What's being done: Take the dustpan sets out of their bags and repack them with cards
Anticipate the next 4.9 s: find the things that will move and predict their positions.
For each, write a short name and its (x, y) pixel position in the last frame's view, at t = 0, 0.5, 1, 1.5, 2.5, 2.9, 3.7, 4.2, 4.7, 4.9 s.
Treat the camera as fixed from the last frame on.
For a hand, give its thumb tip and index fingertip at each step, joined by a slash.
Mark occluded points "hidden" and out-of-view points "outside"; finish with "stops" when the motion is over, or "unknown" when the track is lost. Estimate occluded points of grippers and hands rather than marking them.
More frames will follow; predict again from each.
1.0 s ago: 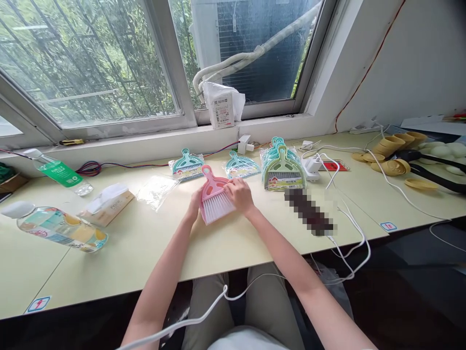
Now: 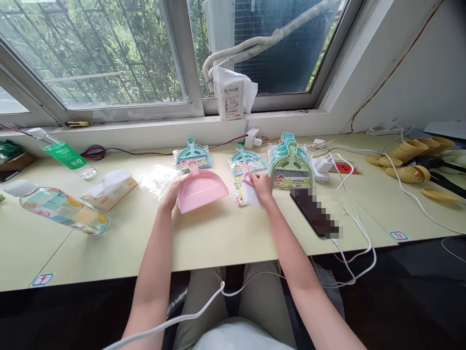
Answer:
pink dustpan: (201, 191) (201, 199) (202, 195) (223, 208) (219, 198) (210, 184) (209, 183) (210, 184) (217, 185) (215, 181)
pink hand brush: (250, 189) (241, 193) (222, 195) (222, 205) (218, 195) (209, 182) (207, 182) (209, 183) (215, 182) (213, 179)
colorful printed label card: (238, 192) hidden hidden hidden (245, 194) (239, 198) (244, 203) (225, 199) (223, 194) (219, 188)
left hand: (189, 177)/(193, 178) (197, 188)/(194, 188) (203, 180)/(208, 179) (218, 191)/(223, 189) (213, 192)/(216, 187) (204, 184)/(204, 176) (203, 183)/(202, 176) (205, 182)/(206, 175) (217, 194)/(214, 177) (213, 189)/(209, 174)
right hand: (252, 175)/(249, 183) (247, 183)/(249, 182) (228, 181)/(229, 182) (225, 190)/(224, 192) (240, 176)/(237, 176) (235, 191)/(234, 185) (238, 191)/(236, 186) (232, 184)/(234, 184) (231, 181)/(234, 180) (234, 179)/(246, 172)

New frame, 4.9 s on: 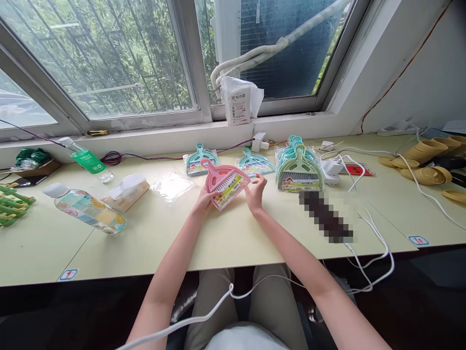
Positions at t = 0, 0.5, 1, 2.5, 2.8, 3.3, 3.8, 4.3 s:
pink dustpan: (224, 184) (228, 183) (230, 181) (241, 176) (230, 183) (227, 190) (223, 190) (227, 182)
pink hand brush: (222, 182) (226, 180) (228, 178) (238, 174) (227, 181) (225, 188) (221, 188) (224, 179)
colorful printed label card: (229, 191) (232, 187) (234, 185) (243, 180) (234, 187) (232, 194) (228, 194) (231, 187)
clear plastic bag: (173, 186) (173, 186) (178, 189) (203, 180) (196, 182) (194, 177) (199, 172) (207, 167)
left hand: (223, 191)/(218, 177) (203, 179)/(202, 174) (198, 189)/(203, 188) (200, 189)/(201, 183) (194, 190)/(196, 190) (185, 185)/(188, 181) (199, 181)/(202, 180) (192, 177)/(195, 174)
right hand: (243, 182)/(254, 174) (235, 187)/(235, 185) (237, 186)/(239, 184) (247, 184)/(248, 180) (239, 188)/(239, 183) (237, 192)/(235, 186) (232, 193)/(232, 190) (235, 187)/(236, 185)

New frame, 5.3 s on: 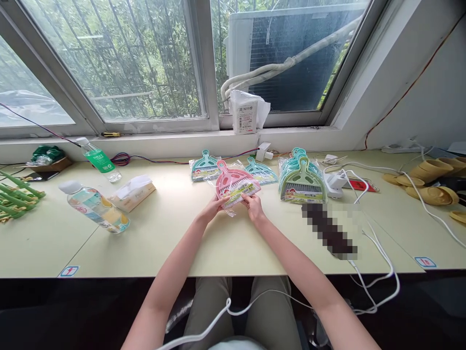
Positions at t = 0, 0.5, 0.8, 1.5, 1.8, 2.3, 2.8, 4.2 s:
pink dustpan: (234, 185) (235, 185) (236, 185) (239, 181) (237, 184) (237, 184) (224, 184) (228, 191)
pink hand brush: (233, 182) (234, 182) (234, 182) (237, 178) (236, 181) (235, 182) (223, 181) (227, 188)
colorful printed label card: (239, 193) (237, 194) (237, 193) (241, 188) (241, 191) (241, 190) (227, 189) (228, 196)
left hand: (231, 198)/(231, 187) (230, 200)/(230, 188) (230, 201)/(231, 188) (229, 193)/(234, 188) (229, 195)/(228, 183) (230, 200)/(230, 186) (212, 194)/(215, 188) (217, 196)/(222, 196)
right hand: (241, 194)/(243, 192) (249, 189)/(247, 190) (253, 188)/(248, 190) (247, 192)/(249, 187) (245, 193)/(246, 188) (247, 191)/(247, 188) (247, 191)/(244, 185) (244, 200)/(241, 192)

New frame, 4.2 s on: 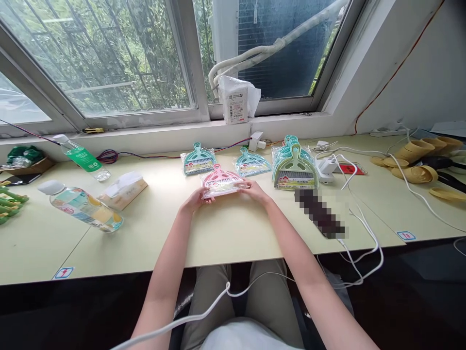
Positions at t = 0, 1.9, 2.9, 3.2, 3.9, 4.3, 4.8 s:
pink dustpan: (221, 183) (246, 170) (253, 162) stops
pink hand brush: (220, 180) (245, 167) (252, 160) stops
colorful printed label card: (221, 188) (247, 176) (256, 167) stops
clear plastic bag: (221, 184) (246, 171) (253, 163) stops
teal dustpan: (199, 159) (199, 159) (199, 159) (199, 160) (205, 188) (216, 177) (216, 175)
teal hand brush with blue bristles: (199, 157) (199, 157) (199, 157) (199, 158) (205, 185) (215, 174) (215, 173)
colorful printed label card: (199, 166) (199, 166) (199, 166) (201, 165) (206, 193) (220, 185) (221, 183)
clear plastic bag: (199, 161) (199, 161) (199, 161) (199, 161) (205, 189) (216, 180) (216, 178)
left hand: (210, 188)/(215, 189) (242, 180)/(237, 178) (239, 163)/(226, 157) (208, 174)/(205, 166) (191, 184)/(192, 184) (205, 184)/(209, 181) (206, 190)/(207, 184)
right hand: (236, 190)/(233, 183) (271, 176)/(272, 166) (261, 177)/(254, 171) (258, 178)/(251, 171) (224, 197)/(221, 189) (232, 188)/(227, 185) (229, 185)/(228, 190)

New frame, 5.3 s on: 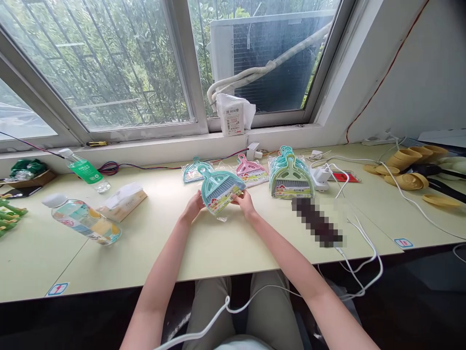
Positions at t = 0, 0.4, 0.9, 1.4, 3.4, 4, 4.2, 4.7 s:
teal dustpan: (221, 190) (213, 198) (214, 206) (221, 192) (204, 184) (208, 208) (208, 209) (203, 204)
teal hand brush with blue bristles: (219, 187) (212, 196) (213, 204) (220, 189) (257, 204) (245, 212) (245, 212) (247, 216)
colorful printed label card: (225, 198) (220, 205) (224, 210) (228, 199) (235, 206) stops
clear plastic bag: (221, 193) (202, 185) (184, 188) (159, 191) (161, 196) stops
left hand: (202, 190)/(209, 190) (192, 187)/(194, 187) (198, 191)/(197, 191) (176, 189)/(161, 185) (186, 187)/(193, 185) (199, 198)/(199, 197) (200, 198)/(199, 198) (194, 192)/(194, 192)
right hand: (230, 193)/(235, 190) (224, 198)/(228, 193) (226, 202)/(226, 195) (233, 193)/(235, 188) (256, 182)/(255, 193) (247, 195)/(247, 196) (246, 199)/(245, 197) (247, 203)/(246, 201)

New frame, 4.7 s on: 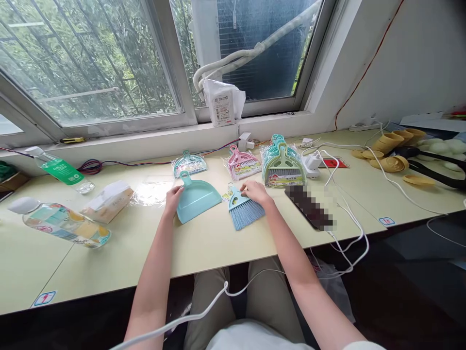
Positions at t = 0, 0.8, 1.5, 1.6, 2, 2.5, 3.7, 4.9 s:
teal dustpan: (196, 198) (219, 213) (223, 217) (223, 215) (217, 200) (204, 190) (224, 188) (224, 180)
teal hand brush with blue bristles: (242, 207) (220, 208) (222, 214) (222, 211) (215, 197) (203, 188) (222, 185) (222, 178)
colorful printed label card: (226, 197) (226, 197) (226, 197) (226, 197) (226, 197) (249, 216) (212, 184) (232, 179)
left hand: (186, 187)/(186, 187) (215, 196)/(216, 195) (221, 201)/(217, 203) (220, 199)/(218, 201) (208, 199)/(207, 196) (195, 194)/(195, 190) (221, 190)/(221, 181) (183, 188)/(175, 179)
right hand: (241, 194)/(240, 192) (223, 192)/(221, 183) (220, 200)/(218, 194) (220, 197)/(220, 192) (229, 182)/(221, 183) (222, 207)/(220, 195) (231, 183)/(238, 174) (230, 184)/(234, 181)

